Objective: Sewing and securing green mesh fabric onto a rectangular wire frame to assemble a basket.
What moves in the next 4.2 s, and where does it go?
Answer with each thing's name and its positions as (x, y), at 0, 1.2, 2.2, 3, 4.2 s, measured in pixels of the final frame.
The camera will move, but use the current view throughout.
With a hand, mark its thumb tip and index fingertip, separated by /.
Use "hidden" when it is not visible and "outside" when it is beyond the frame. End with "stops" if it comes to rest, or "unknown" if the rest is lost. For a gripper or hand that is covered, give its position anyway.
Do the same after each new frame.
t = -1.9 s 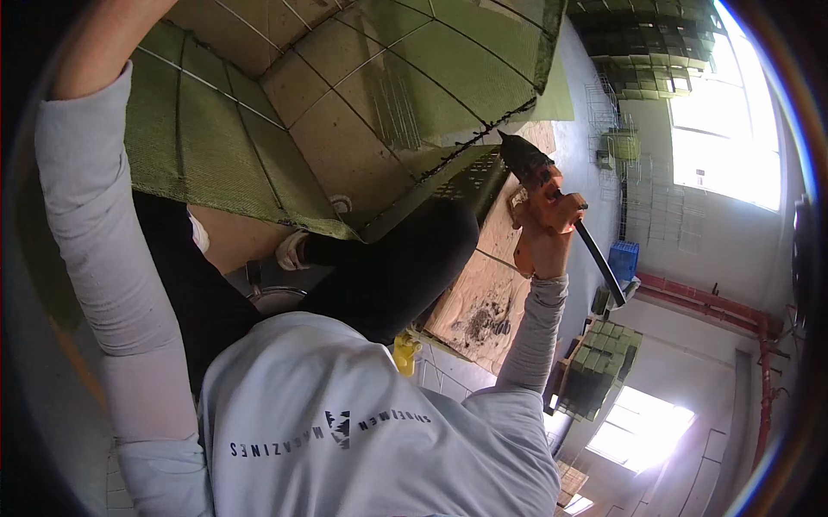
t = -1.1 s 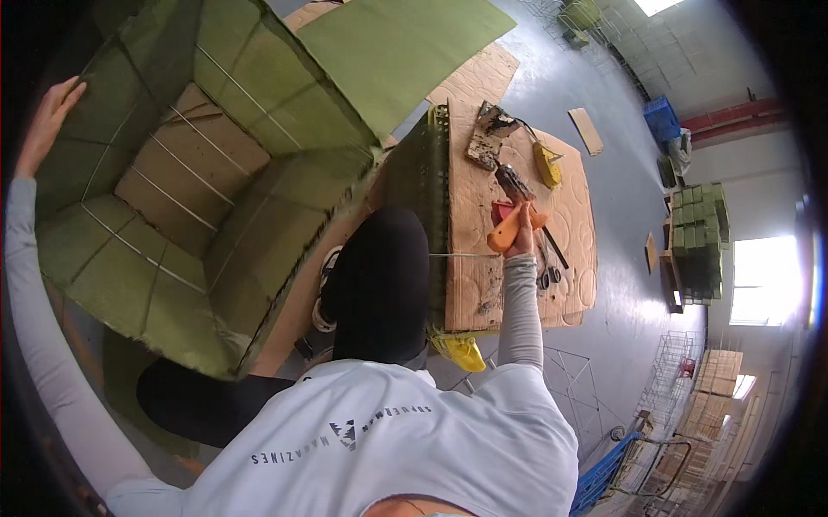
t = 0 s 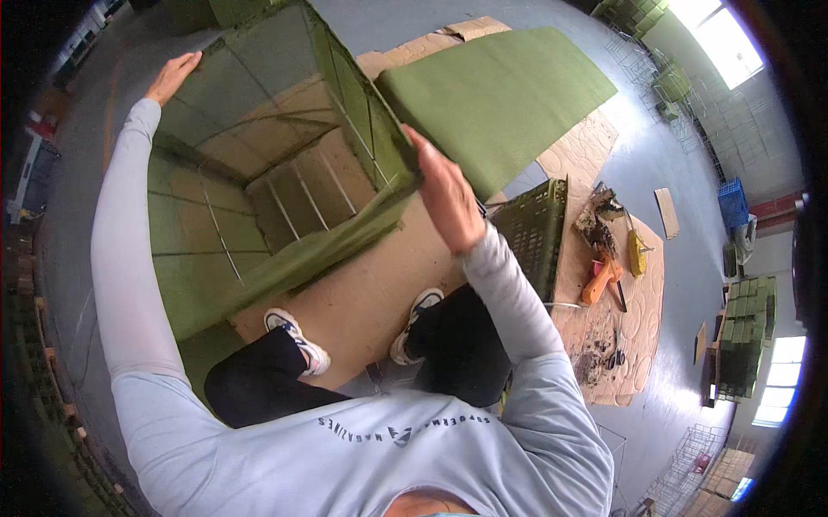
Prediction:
green mesh wire-frame basket: (278, 174) (311, 177) (311, 177) (336, 170) (327, 172)
left hand: (202, 55)/(199, 56) (362, 313)/(346, 312) (164, 288)/(154, 274) (146, 227)/(170, 193) (334, 251)/(316, 256)
right hand: (418, 164)/(409, 128) (536, 417)/(521, 420) (580, 361)/(578, 356) (484, 151)/(487, 109) (398, 280)/(385, 255)

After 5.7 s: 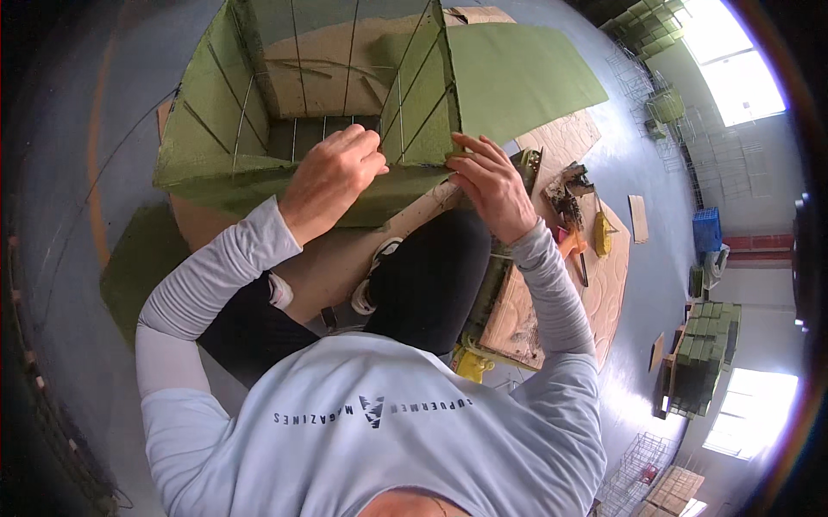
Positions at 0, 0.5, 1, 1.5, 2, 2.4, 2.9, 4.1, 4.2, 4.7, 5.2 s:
green mesh wire-frame basket: (317, 103) (319, 108) (311, 110) (299, 113) (305, 117) (277, 112) (276, 116) (278, 137) (281, 133) (286, 131) (296, 128)
left hand: (381, 171)/(376, 162) (414, 171)/(417, 156) (412, 171)/(409, 146) (282, 187)/(290, 150) (279, 102)/(286, 91) (237, 182)/(229, 155) (246, 146)/(247, 137) (230, 239)/(224, 219) (234, 237)/(230, 218) (187, 226)/(188, 194) (241, 229)/(211, 233)
right hand: (458, 179)/(454, 163) (445, 174)/(438, 148) (469, 174)/(466, 142) (323, 183)/(318, 151) (289, 169)/(318, 128) (258, 171)/(270, 164) (254, 152)/(277, 150) (286, 213)/(282, 177) (281, 221)/(275, 189) (262, 217)/(282, 189) (250, 185)/(304, 195)

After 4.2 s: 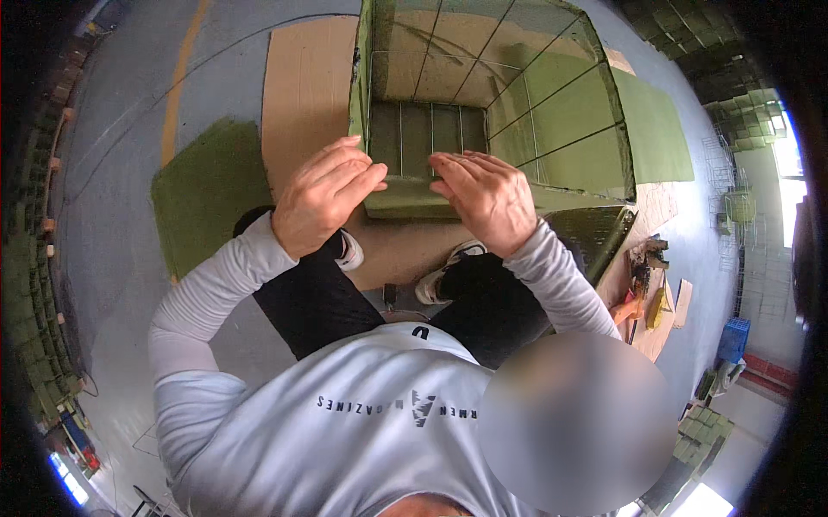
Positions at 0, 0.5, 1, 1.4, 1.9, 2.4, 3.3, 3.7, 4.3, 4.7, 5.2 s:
green mesh wire-frame basket: (472, 110) (476, 110) (479, 110) (481, 116) (482, 109) (485, 101) (508, 122) (493, 113) (488, 110) (484, 110) (494, 109)
left hand: (371, 188)/(380, 168) (343, 158)/(352, 124) (384, 184)/(346, 175) (396, 207)/(384, 159) (388, 76)/(408, 86) (368, 188)/(351, 176) (395, 188)/(390, 167) (412, 178)/(393, 163) (473, 192)/(450, 179) (489, 189)/(484, 181) (516, 192)/(497, 183)
right hand: (433, 193)/(438, 160) (428, 184)/(434, 160) (414, 145)/(441, 173) (401, 203)/(428, 170) (410, 161)/(412, 137) (404, 160)/(428, 163) (457, 186)/(474, 158) (449, 162)/(481, 189) (505, 181)/(527, 184) (542, 193)/(543, 180) (536, 193)/(538, 188)

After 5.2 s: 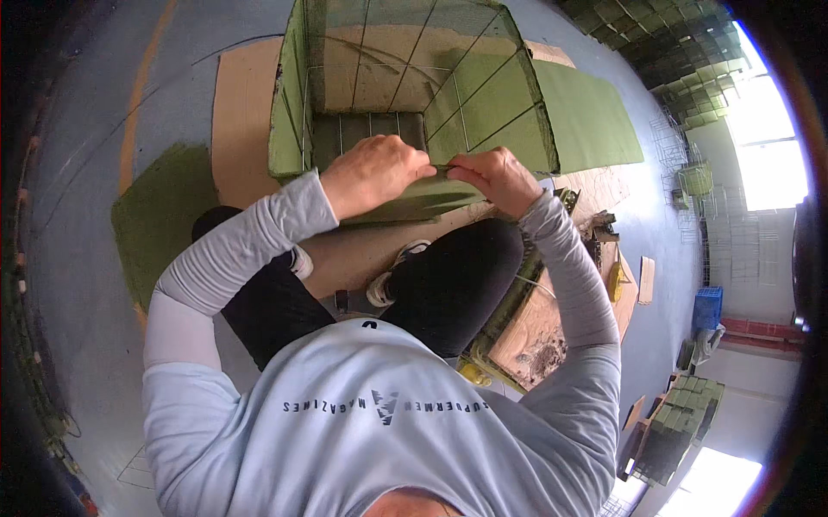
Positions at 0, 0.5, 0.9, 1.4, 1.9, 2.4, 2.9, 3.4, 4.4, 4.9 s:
green mesh wire-frame basket: (401, 103) (399, 107) (380, 93) (384, 81) (412, 112) (385, 111) (400, 104) (390, 105) (405, 111) (364, 118)
left hand: (428, 175)/(412, 171) (448, 181)/(431, 177) (431, 165)/(413, 152) (418, 158)/(401, 154) (430, 189)/(396, 181) (317, 167)/(316, 138) (343, 176)/(325, 168) (394, 183)/(363, 158) (383, 159)/(355, 153) (348, 176)/(338, 136)
right hand: (450, 174)/(453, 170) (458, 172)/(452, 152) (451, 160)/(442, 140) (439, 154)/(428, 144) (436, 211)/(428, 186) (367, 174)/(368, 147) (333, 159)/(361, 164) (406, 172)/(445, 172) (391, 146)/(447, 170) (398, 192)/(429, 204)

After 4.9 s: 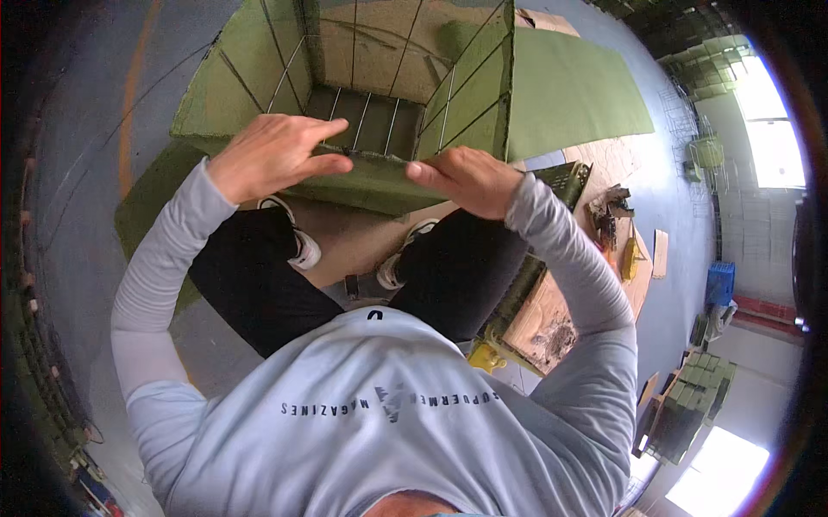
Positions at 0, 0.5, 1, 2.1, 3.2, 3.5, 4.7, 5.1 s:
green mesh wire-frame basket: (362, 97) (357, 92) (364, 93) (369, 93) (362, 116) (358, 115) (362, 129) (351, 120)
left hand: (348, 160)/(336, 118) (408, 191)/(386, 161) (441, 190)/(442, 155) (456, 203)/(448, 150) (413, 199)/(427, 165) (414, 198)/(427, 167) (385, 195)/(356, 193) (380, 194)/(370, 171)
right hand: (404, 174)/(438, 185) (386, 196)/(418, 142) (482, 179)/(475, 156) (527, 153)/(532, 181) (505, 164)/(529, 181) (510, 127)/(533, 153) (474, 224)/(480, 207) (412, 212)/(406, 188)

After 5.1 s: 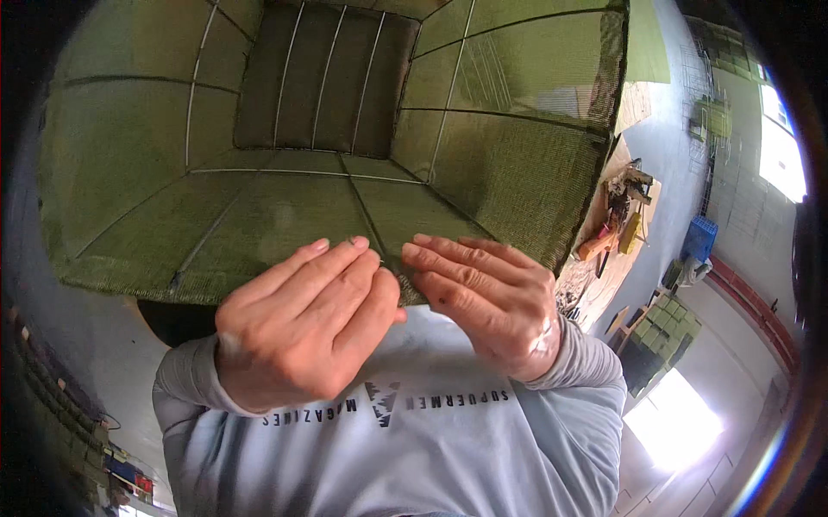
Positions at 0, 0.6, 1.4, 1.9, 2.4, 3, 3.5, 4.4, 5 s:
green mesh wire-frame basket: (330, 136) (296, 104) (333, 86) (329, 114) (314, 240) (331, 301) (343, 293) (312, 110) (370, 107)
left hand: (399, 311)/(380, 269) (362, 301)/(337, 219) (315, 241)/(317, 207) (302, 258)/(301, 207) (329, 353)/(320, 350) (345, 401)/(361, 383) (363, 396)/(382, 370) (221, 312)/(193, 258) (290, 298)/(271, 265)
right hand: (439, 311)/(433, 276) (409, 278)/(430, 223) (375, 248)/(362, 213) (416, 262)/(417, 245) (430, 340)/(432, 337) (410, 392)/(404, 382) (414, 381)/(428, 364) (451, 257)/(476, 219) (478, 246)/(493, 215)

